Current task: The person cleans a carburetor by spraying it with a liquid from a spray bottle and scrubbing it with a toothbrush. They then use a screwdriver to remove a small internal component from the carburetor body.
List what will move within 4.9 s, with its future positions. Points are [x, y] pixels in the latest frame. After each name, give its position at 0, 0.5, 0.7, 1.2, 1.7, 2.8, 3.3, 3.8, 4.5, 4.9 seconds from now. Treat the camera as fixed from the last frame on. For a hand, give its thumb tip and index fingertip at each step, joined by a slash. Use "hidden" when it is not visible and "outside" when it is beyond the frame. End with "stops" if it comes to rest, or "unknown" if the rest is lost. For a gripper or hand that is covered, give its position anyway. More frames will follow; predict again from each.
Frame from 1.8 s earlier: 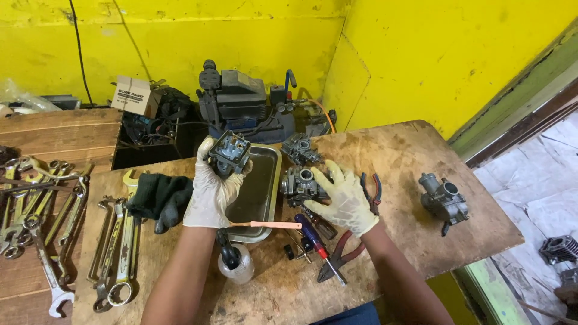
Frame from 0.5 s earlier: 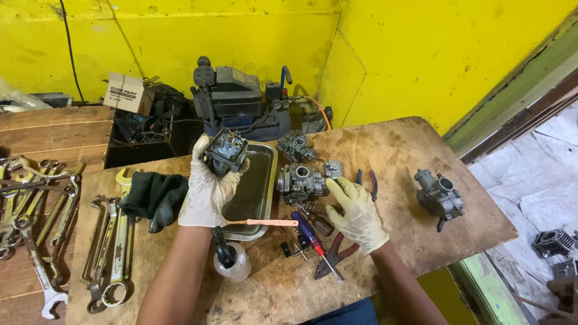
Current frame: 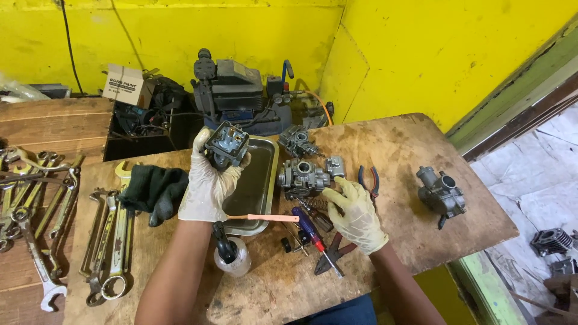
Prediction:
blue and red handled screwdriver: [310, 231] [310, 231] [310, 231] [310, 231] [310, 231] [310, 213] [305, 219] [303, 209] stops
right hand: [329, 203]/[324, 194] [329, 216]/[323, 201] [327, 217]/[327, 203] [326, 220]/[334, 208] [327, 221]/[334, 210] [322, 233]/[325, 234] [312, 242]/[320, 244] [310, 233]/[312, 226] [304, 229]/[305, 225] [305, 229]/[311, 225]

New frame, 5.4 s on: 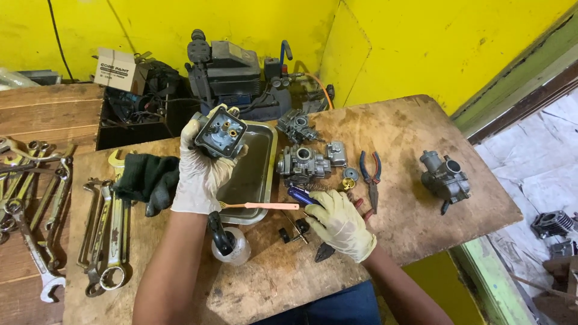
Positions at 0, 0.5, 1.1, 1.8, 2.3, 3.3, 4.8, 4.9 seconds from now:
carburetor body with open float chamber: [220, 134] [206, 130] [172, 125] [157, 124] [164, 125] [197, 129] [216, 132] [216, 132]
small brass carburetor jet: hidden hidden hidden hidden hidden [217, 107] [221, 119] [223, 119]
left hand: [195, 120]/[220, 107] [177, 114]/[201, 106] [138, 110]/[168, 102] [116, 112]/[158, 92] [130, 109]/[160, 104] [168, 114]/[191, 101] [201, 118]/[208, 102] [202, 118]/[207, 103]
right hand: [308, 219]/[311, 212] [314, 208]/[314, 203] [252, 149]/[250, 147] [259, 153]/[258, 152] [249, 155]/[251, 155] [229, 112]/[223, 100] [221, 114]/[220, 118] [223, 116]/[225, 117]

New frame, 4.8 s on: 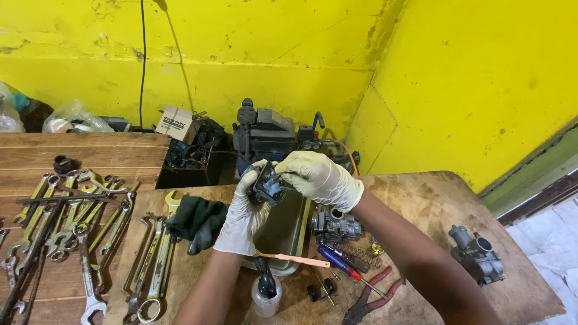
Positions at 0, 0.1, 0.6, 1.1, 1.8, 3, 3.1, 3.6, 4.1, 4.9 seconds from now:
carburetor body with open float chamber: [266, 184] [267, 184] [268, 184] [269, 185] [257, 180] [271, 188] [271, 187] [277, 191] [283, 194] [285, 195]
blue and red handled screwdriver: [340, 263] [340, 263] [340, 263] [340, 263] [340, 263] [340, 261] [346, 262] [399, 209] [372, 191] [371, 202]
left hand: [257, 172]/[263, 160] [258, 172]/[263, 160] [259, 174]/[263, 160] [262, 175]/[265, 161] [240, 168]/[252, 158] [258, 177]/[268, 164] [259, 177]/[268, 165] [266, 179]/[275, 168] [274, 182]/[277, 171] [274, 182]/[280, 172]
right hand: [278, 171]/[276, 174] [278, 173]/[279, 174] [286, 175]/[282, 171] [284, 179]/[289, 175] [339, 258]/[338, 253] [345, 268]/[351, 268] [352, 270]/[355, 264] [390, 217]/[432, 194] [363, 197]/[397, 181] [366, 207]/[382, 196]

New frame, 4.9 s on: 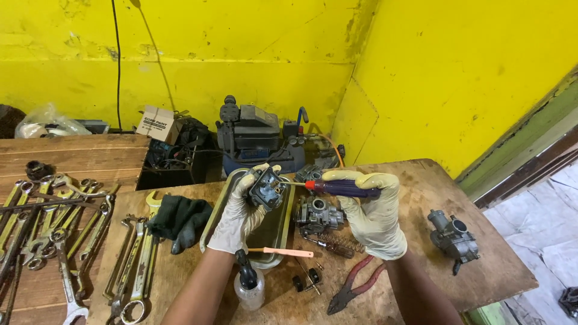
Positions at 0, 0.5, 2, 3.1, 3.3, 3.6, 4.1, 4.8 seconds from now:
carburetor body with open float chamber: [266, 189] [267, 189] [266, 192] [266, 195] [262, 194] stops
blue and red handled screwdriver: [341, 188] [343, 189] [349, 192] [349, 211] [341, 213] [335, 220] [332, 227] [330, 226]
left hand: [254, 176]/[261, 165] [255, 176]/[263, 165] [261, 182]/[262, 169] [272, 188]/[268, 166] [269, 187]/[263, 165] [272, 192]/[264, 167] [271, 198]/[264, 172] [263, 191]/[259, 171]
right hand: [339, 193]/[353, 182] [332, 196]/[350, 184] [350, 198]/[356, 185] [351, 215]/[347, 206] [346, 219]/[344, 212] [333, 226]/[331, 214] [330, 232]/[327, 221] [328, 231]/[325, 221]

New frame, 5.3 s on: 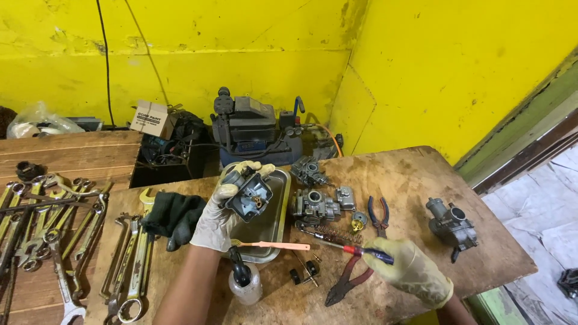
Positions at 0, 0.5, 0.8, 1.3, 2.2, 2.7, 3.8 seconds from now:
carburetor body with open float chamber: [247, 193] [251, 192] [245, 189] [223, 181] [200, 177] [211, 179] [214, 180]
blue and red handled screwdriver: [367, 253] [346, 262] [332, 255] [318, 249] [321, 253] stops
small paintbrush with red tip: hidden hidden hidden [224, 220] [224, 220] [247, 207] [247, 223]
left hand: [237, 188]/[254, 165] [240, 187]/[258, 164] [231, 183]/[252, 161] [207, 175]/[230, 152] [181, 172]/[199, 141] [193, 177]/[209, 144] [199, 175]/[211, 143]
right hand: [364, 257]/[361, 253] [351, 270]/[347, 252] [338, 265]/[336, 247] [321, 255]/[322, 242] [232, 200]/[231, 200] [256, 197]/[261, 199] [261, 213]/[261, 211]

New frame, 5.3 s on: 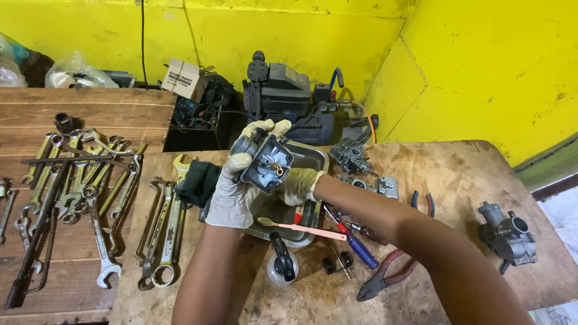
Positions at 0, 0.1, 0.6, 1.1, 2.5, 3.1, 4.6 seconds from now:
small paintbrush with red tip: [299, 212] [296, 213] [284, 191] [282, 189] [310, 169] stops
left hand: [253, 156]/[266, 121] [253, 156]/[265, 119] [256, 158]/[270, 123] stops
right hand: [303, 194]/[298, 204] [304, 195]/[298, 203] [292, 193]/[290, 188] [298, 190]/[296, 179] [290, 210]/[289, 197] [289, 209]/[290, 199] [292, 226]/[291, 213]

